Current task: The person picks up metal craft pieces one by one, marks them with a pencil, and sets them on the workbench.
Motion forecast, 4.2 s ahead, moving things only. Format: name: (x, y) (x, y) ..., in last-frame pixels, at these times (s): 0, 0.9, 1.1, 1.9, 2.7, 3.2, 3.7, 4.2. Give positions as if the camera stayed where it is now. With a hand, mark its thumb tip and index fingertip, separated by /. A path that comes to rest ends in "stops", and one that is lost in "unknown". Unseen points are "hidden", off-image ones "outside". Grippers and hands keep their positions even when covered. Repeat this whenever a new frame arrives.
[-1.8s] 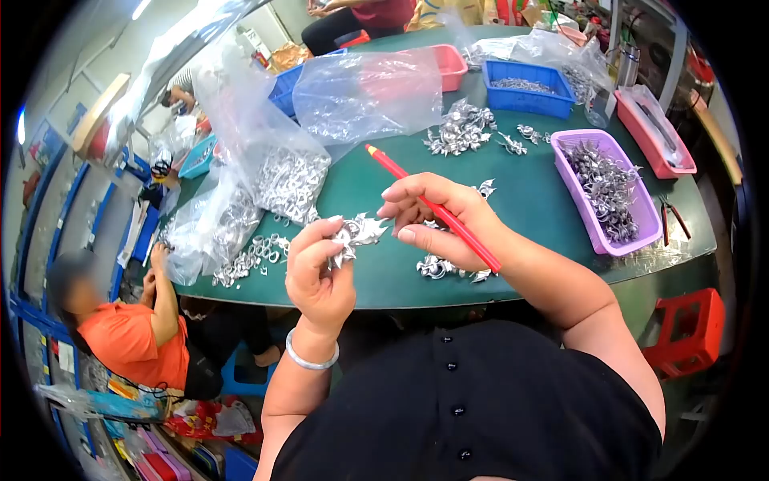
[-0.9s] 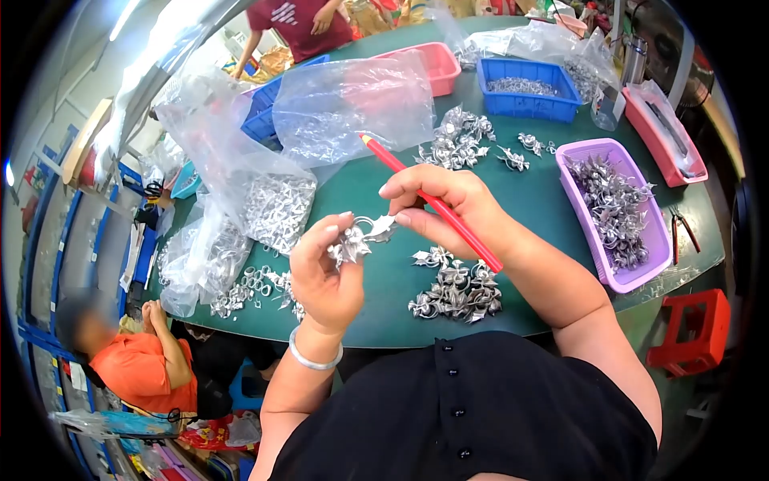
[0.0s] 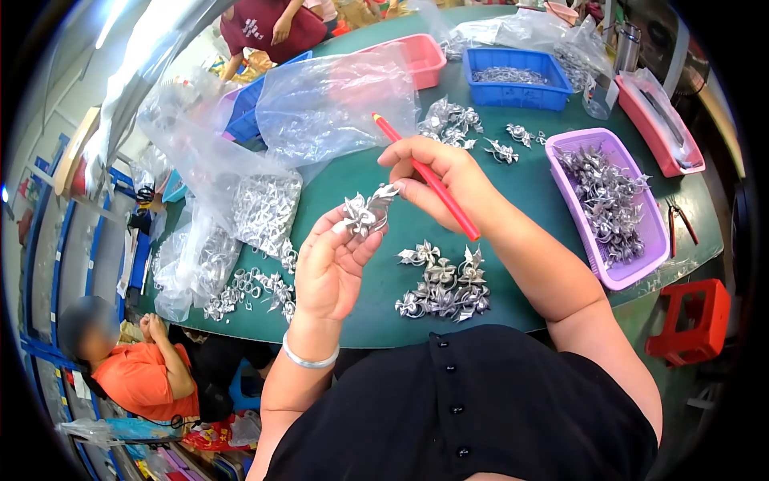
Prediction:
red pencil: (425, 174) (423, 176) (423, 177) (420, 190) (419, 188) stops
silver metal flower ornament: (368, 212) (368, 208) (368, 207) (359, 216) (364, 213) (362, 223) stops
left hand: (341, 224)/(353, 206) (334, 225)/(350, 212) (331, 225)/(351, 213) (332, 229)/(352, 218) (340, 231)/(365, 227) (341, 234)/(344, 208) (330, 236)/(325, 207) (331, 242)/(328, 210)
right hand: (400, 189)/(387, 165) (395, 190)/(383, 174) (396, 192)/(382, 176) (391, 203)/(378, 185) (391, 199)/(378, 181) (383, 198)/(380, 182) (381, 206)/(376, 180) (385, 195)/(375, 184)

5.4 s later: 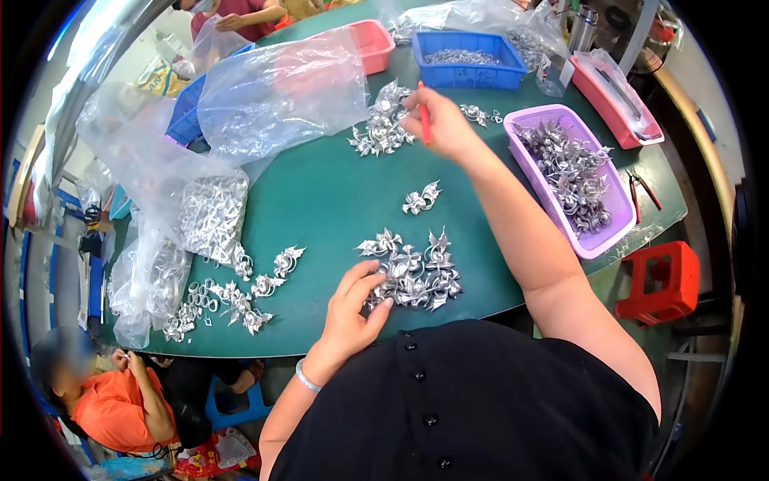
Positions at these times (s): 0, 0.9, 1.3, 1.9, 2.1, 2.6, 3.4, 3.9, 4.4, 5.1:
red pencil: (424, 115) (393, 128) (397, 117) (374, 197) (370, 198) (377, 197) (358, 199) (363, 197) (367, 197) (393, 188)
silver metal flower ornament: hidden hidden (388, 115) (324, 224) (324, 226) (331, 225) (321, 237) (319, 233) (320, 230) (322, 240)
left hand: (387, 301)/(385, 277) (376, 306)/(366, 275) (373, 302)/(363, 277) (293, 247)/(305, 220) (297, 246)/(312, 229) (297, 238)/(318, 231) (298, 238)/(318, 235) (295, 237)/(316, 242) (296, 240)/(324, 246) (330, 252)/(329, 240)
right hand: (399, 127)/(409, 111) (394, 136)/(393, 123) (401, 117)/(396, 108) (351, 210)/(352, 194) (353, 206)/(352, 193) (374, 200)/(356, 192) (355, 219)/(346, 208) (365, 210)/(349, 200) (359, 206)/(352, 197) (357, 193)/(357, 181)

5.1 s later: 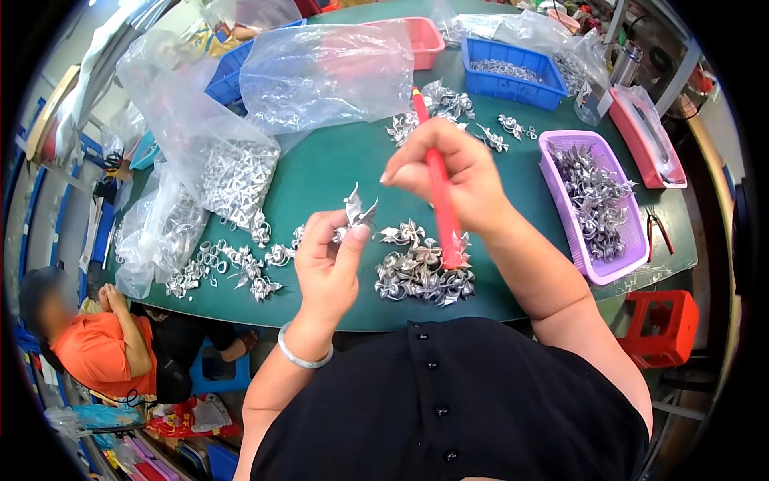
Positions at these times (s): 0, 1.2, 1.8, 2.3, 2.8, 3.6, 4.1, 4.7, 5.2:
red pencil: (436, 176) (471, 233) (476, 231) (477, 233) (482, 231) (484, 242) (482, 245) (484, 243) (491, 240)
left hand: (360, 228)/(360, 216) (353, 235)/(339, 220) (354, 235)/(340, 220) stops
right hand: (401, 173)/(404, 162) (391, 231)/(390, 223) (397, 227)/(399, 219) (400, 227)/(405, 220) (403, 227)/(408, 219) (403, 236)/(409, 233) (403, 241)/(408, 234) (404, 235)/(411, 231) (408, 239)/(415, 232)

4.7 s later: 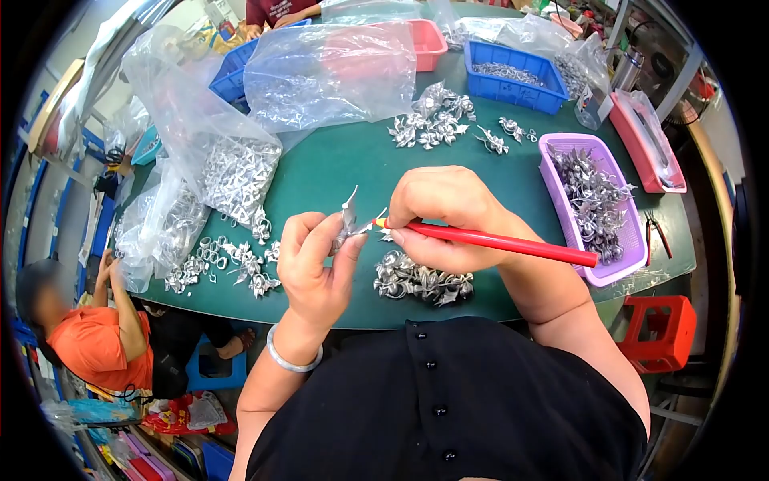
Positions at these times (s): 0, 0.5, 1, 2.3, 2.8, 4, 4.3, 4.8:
red pencil: (483, 239) (490, 236) (473, 245) (482, 245) (480, 238) (440, 210) stops
silver metal flower ornament: (350, 221) (347, 213) (350, 214) (349, 217) (346, 218) (343, 227) (341, 230) (357, 240)
left hand: (358, 235)/(343, 217) (354, 231)/(346, 215) (357, 235)/(353, 219) (357, 237)/(351, 222) (356, 236)/(348, 220) (350, 242)/(339, 222) (348, 246)/(338, 226) (360, 254)/(352, 231)
right hand: (404, 231)/(411, 226) (408, 234)/(415, 227) (394, 230)/(398, 226) (401, 226)/(403, 223) (402, 223)/(406, 214) (370, 216)/(362, 198) stops

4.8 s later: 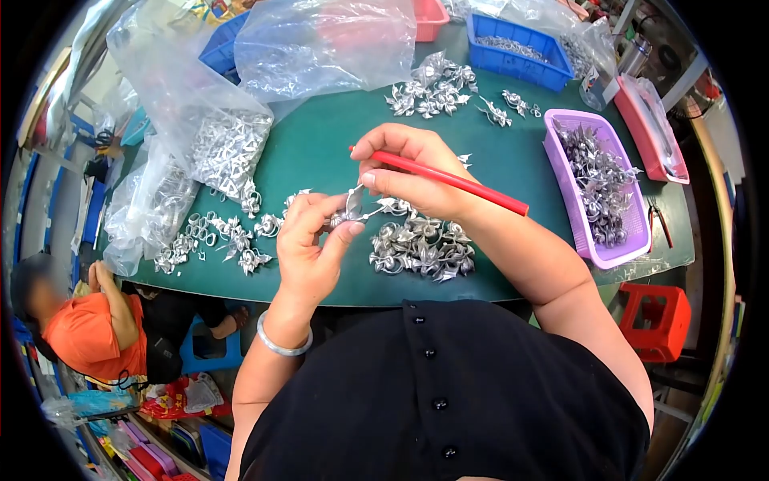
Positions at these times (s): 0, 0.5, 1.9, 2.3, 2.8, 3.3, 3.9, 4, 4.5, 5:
red pencil: (439, 176) (447, 159) (446, 167) (446, 171) (443, 181) (444, 180) (446, 174) (446, 172) (449, 176) (448, 154)
silver metal flower ornament: (352, 209) (359, 205) (352, 198) (349, 200) (344, 200) (340, 201) (334, 198) (333, 199) (333, 203) (348, 196)
left hand: (355, 226)/(346, 200) (355, 230)/(344, 194) (340, 217)/(339, 197) (339, 216)/(337, 196) (325, 211)/(326, 193) (318, 215)/(316, 192) (314, 214)/(296, 185) (312, 216)/(294, 185) (316, 221)/(284, 190) (325, 209)/(329, 200)
right hand: (368, 177)/(359, 161) (374, 162)/(368, 145) (373, 163)/(368, 148) (373, 166)/(365, 151) (372, 173)/(362, 156) (374, 175)/(365, 157) (376, 170)/(370, 151) (377, 170)/(370, 150) (378, 171)/(373, 157) (378, 161)/(370, 145)

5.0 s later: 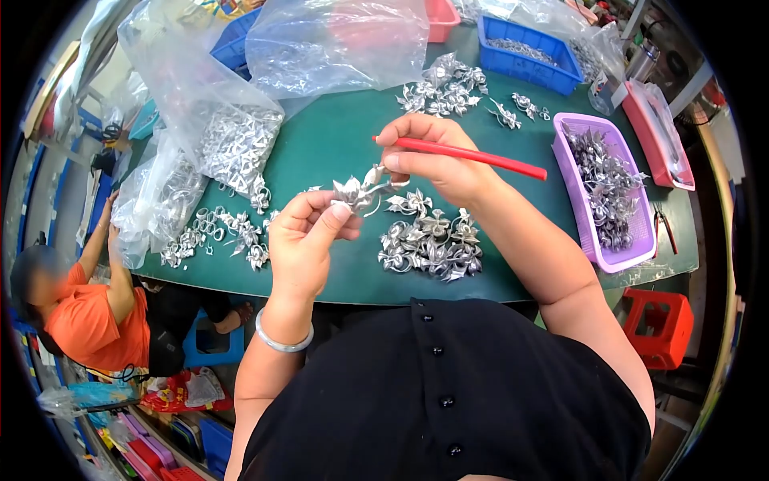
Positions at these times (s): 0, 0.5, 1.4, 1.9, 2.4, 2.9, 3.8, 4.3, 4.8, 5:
red pencil: (460, 154) (456, 148) (481, 149) (483, 153) (486, 160) (584, 190) (492, 132) (513, 116) (467, 156) (458, 150)
silver metal flower ornament: (361, 192) (361, 186) (374, 179) (380, 181) (384, 180) (517, 174) hidden hidden hidden hidden
silver metal flower ornament: (503, 115) (503, 115) (503, 115) (503, 115) (503, 115) (503, 115) (501, 110) (490, 115) (388, 158) (376, 163)
left hand: (337, 205)/(341, 197) (329, 196)/(342, 196) (338, 189)/(354, 189) unknown
right hand: (391, 159)/(383, 143) (388, 158)/(383, 146) (408, 158)/(404, 145) (414, 166)/(408, 149) (415, 170)/(411, 157) (541, 147)/(533, 128) (505, 120)/(507, 110) (488, 110)/(492, 106) (406, 154)/(398, 150) (393, 150)/(385, 152)

